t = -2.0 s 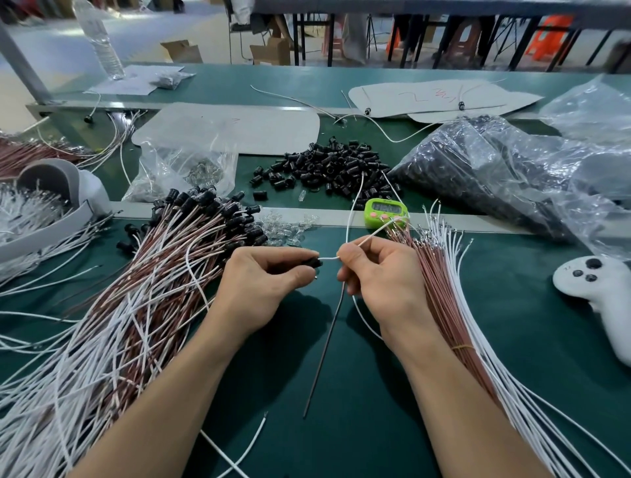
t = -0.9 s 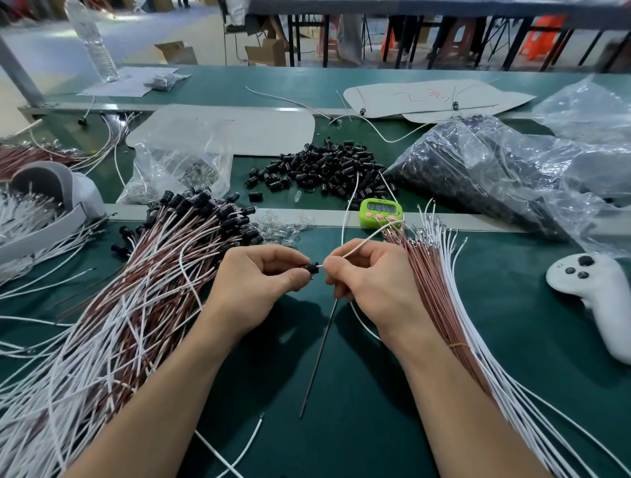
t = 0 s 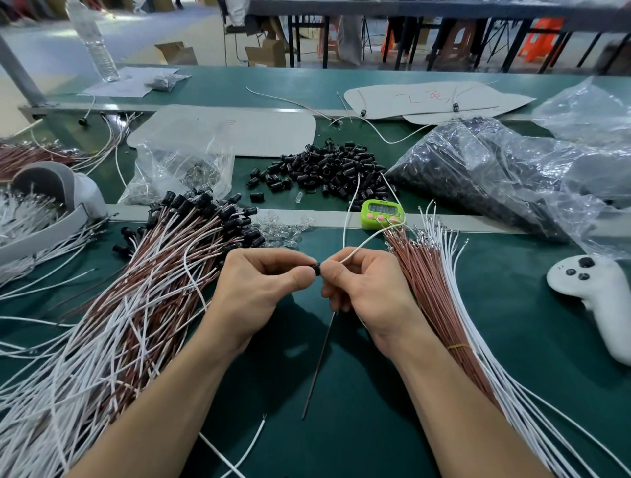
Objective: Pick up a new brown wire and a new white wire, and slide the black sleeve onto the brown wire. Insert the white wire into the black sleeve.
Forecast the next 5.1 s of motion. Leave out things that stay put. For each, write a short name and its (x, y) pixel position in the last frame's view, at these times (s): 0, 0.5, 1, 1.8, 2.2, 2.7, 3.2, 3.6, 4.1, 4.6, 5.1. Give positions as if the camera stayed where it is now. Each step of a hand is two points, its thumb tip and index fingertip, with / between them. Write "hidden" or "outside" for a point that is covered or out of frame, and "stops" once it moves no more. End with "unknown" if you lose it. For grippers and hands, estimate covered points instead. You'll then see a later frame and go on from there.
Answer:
black sleeve: (317, 269) (318, 270) (317, 273) (318, 269) (372, 235) (382, 239) (336, 270) (331, 254) (336, 253) (322, 263) (315, 269)
white wire: (373, 237) (373, 240) (375, 241) (369, 232) (339, 232) (280, 241) (236, 265) (231, 269) (227, 266) (225, 258) (215, 253)
left hand: (312, 275)/(316, 263) (314, 277)/(317, 268) (313, 281)/(318, 268) (309, 273)/(312, 273) (233, 237)/(243, 236) unknown
right hand: (320, 267)/(323, 275) (317, 266)/(323, 273) (320, 270)/(325, 277) (322, 267)/(321, 262) (376, 234)/(375, 229) (386, 233)/(389, 228) (337, 254)/(339, 256) (327, 257)/(329, 245) (330, 264)/(333, 235) (318, 271)/(323, 236) (308, 309)/(351, 294)

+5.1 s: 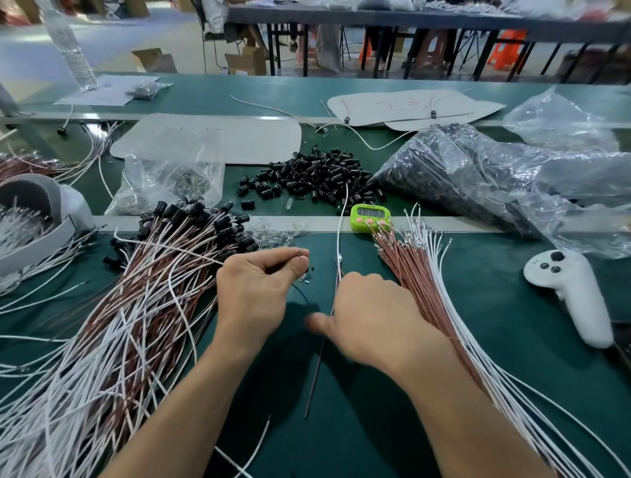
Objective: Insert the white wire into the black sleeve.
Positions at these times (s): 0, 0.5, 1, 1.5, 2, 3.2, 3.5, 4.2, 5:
black sleeve: (310, 272) (304, 278) (297, 283) (307, 286) (308, 293) hidden hidden (304, 283) (309, 290)
white wire: (212, 261) (211, 261) (215, 262) (218, 273) (217, 280) (213, 284) (214, 281) (211, 285) (214, 293)
brown wire: (322, 347) (356, 288) (357, 231) (393, 216) (386, 215) (371, 215) (380, 244) (319, 241) (348, 232)
left hand: (305, 258)/(307, 250) (304, 259)/(304, 254) (309, 268)/(313, 263) (311, 272)/(316, 267) (314, 281)/(318, 272) (314, 277)/(318, 269) (315, 279)/(317, 267) (306, 268)/(310, 265) (312, 272)/(319, 270)
right hand: (305, 312)/(345, 296) (359, 299)/(386, 296) (351, 244)/(353, 244) (380, 225)/(383, 230) (372, 226)/(372, 235) (325, 268)/(320, 270) (321, 274)/(321, 275) (319, 257)/(314, 259) (323, 269)/(326, 279)

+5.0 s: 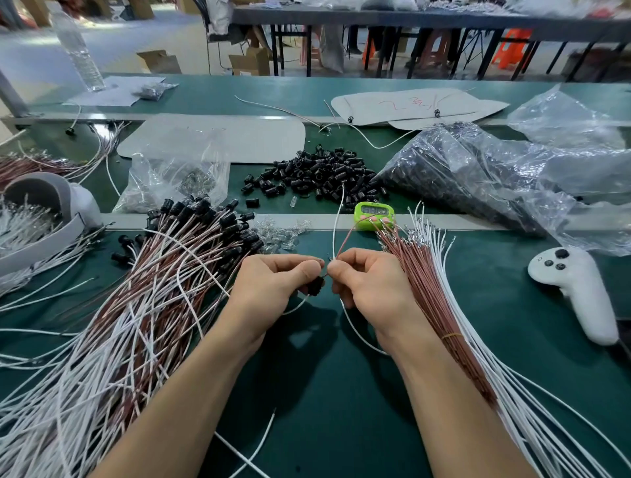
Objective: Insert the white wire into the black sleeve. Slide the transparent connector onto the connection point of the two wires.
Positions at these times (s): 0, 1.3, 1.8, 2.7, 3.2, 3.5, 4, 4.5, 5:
black sleeve: (314, 286) (303, 267) (309, 263) (316, 264) (325, 264) (324, 264) (290, 250) (302, 268) (307, 264)
white wire: (221, 288) (216, 263) (218, 266) (223, 278) (229, 278) (230, 279) (222, 287) stops
brown wire: (352, 229) (383, 204) (382, 205) (403, 218) (388, 220) (380, 236) (383, 236) (379, 239) (390, 230)
left hand: (317, 268)/(323, 266) (312, 274)/(309, 252) (316, 274)/(316, 250) (321, 272)/(324, 251) (319, 263)/(328, 255) (316, 262)/(325, 257) (315, 267)/(309, 246) (320, 269)/(324, 267) (326, 266)/(321, 251)
right hand: (328, 265)/(330, 275) (339, 245)/(341, 254) (337, 249)/(337, 258) (335, 253)/(337, 264) (340, 256)/(342, 268) (335, 256)/(337, 265) (343, 253)/(343, 261) (336, 257)/(336, 266) (349, 245)/(349, 253)

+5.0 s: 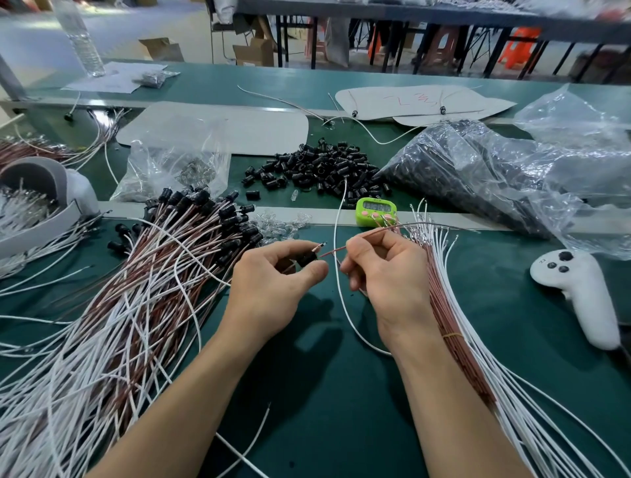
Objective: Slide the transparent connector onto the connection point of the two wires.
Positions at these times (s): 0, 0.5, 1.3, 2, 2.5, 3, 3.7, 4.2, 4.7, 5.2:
black sleeve: (307, 259) (316, 260) (320, 262) (314, 269) (323, 264) (324, 262) (320, 263) (318, 268) (318, 272) (297, 266)
white wire: (221, 281) (222, 277) (221, 276) (218, 273) (221, 273) (219, 274) (219, 277) (221, 280) (224, 282) (206, 276)
brown wire: (392, 227) (395, 226) (389, 235) (389, 231) (395, 237) (387, 244) (384, 237) (380, 235) (379, 231) (290, 232)
left hand: (325, 262)/(321, 246) (323, 266)/(326, 253) (324, 272)/(325, 259) (324, 281)/(322, 261) (328, 270)/(328, 250) (325, 269)/(325, 255) (322, 271)/(324, 261) (321, 278)/(325, 261) (321, 288)/(333, 273) (300, 250)/(297, 244)
right hand: (350, 241)/(349, 249) (347, 244)/(348, 252) (336, 262)/(331, 263) (334, 264)/(331, 271) (331, 260)/(328, 261) (331, 267)/(333, 266) (324, 261)/(325, 267) (324, 265)/(324, 268) (321, 266)/(323, 271) (297, 277)/(297, 277)

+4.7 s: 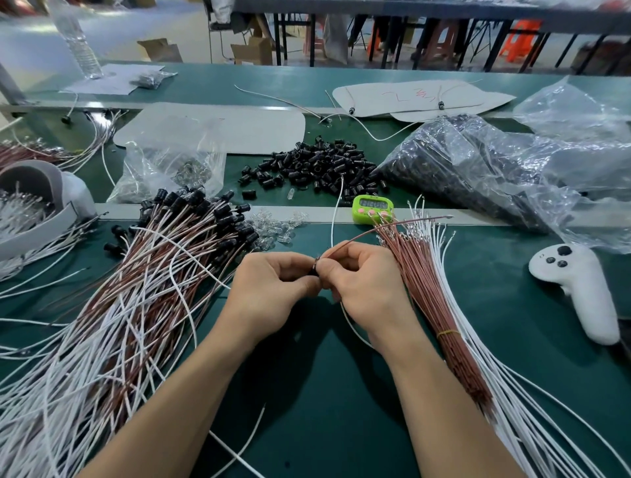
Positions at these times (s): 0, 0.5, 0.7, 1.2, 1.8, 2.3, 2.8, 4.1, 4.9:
black sleeve: (314, 271) (293, 265) hidden hidden hidden hidden hidden (306, 262) (297, 257)
white wire: (220, 282) (201, 276) (202, 277) (204, 278) (202, 280) (197, 275) (186, 267) (202, 281) (200, 283)
brown wire: (375, 229) (285, 231) (287, 217) (283, 219) (287, 225) (276, 218) (313, 260) (312, 277) (385, 319)
left hand: (318, 286)/(328, 272) (295, 248)/(292, 243) (295, 251)/(300, 245) (290, 245)/(293, 240) (296, 252)/(295, 243) (286, 238)/(290, 233) (261, 227)/(260, 221) (308, 250)/(304, 236) (297, 243)/(294, 236)
right hand: (317, 264)/(318, 269) (293, 276)/(293, 276) (296, 267)/(296, 271) (301, 282)/(303, 285) (296, 262)/(298, 269) (305, 284)/(305, 285) (370, 278)/(369, 282) (304, 269)/(309, 274) (302, 267)/(301, 274)

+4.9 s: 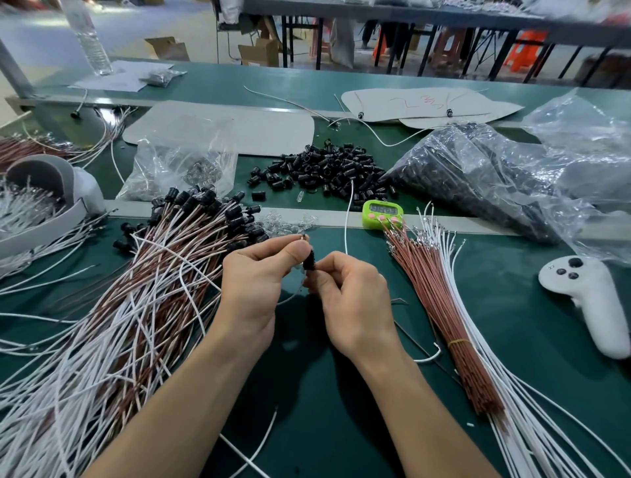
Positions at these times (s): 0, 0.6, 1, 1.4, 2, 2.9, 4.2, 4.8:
black sleeve: (309, 260) (309, 259) (316, 263) (314, 266) (276, 249) hidden hidden hidden
white wire: (212, 284) (212, 280) (218, 285) (218, 288) (190, 271) (215, 299) stops
brown wire: (396, 325) (393, 307) (399, 327) (395, 324) (314, 310) (302, 373) (278, 377) (273, 384)
transparent connector: hidden hidden hidden hidden hidden (329, 256) (320, 263) (317, 267)
left hand: (309, 247)/(307, 239) (311, 246)/(309, 238) (320, 252)/(319, 243) (317, 254)/(320, 250) (275, 235)/(271, 231) (318, 268)/(317, 270) (319, 267)/(317, 259) (316, 271)/(318, 261)
right hand: (312, 270)/(311, 277) (305, 276)/(305, 277) (307, 277)/(302, 279) (298, 277)/(298, 283) (308, 269)/(298, 262) (332, 258)/(333, 250) (323, 263)/(321, 254) (318, 268)/(315, 262)

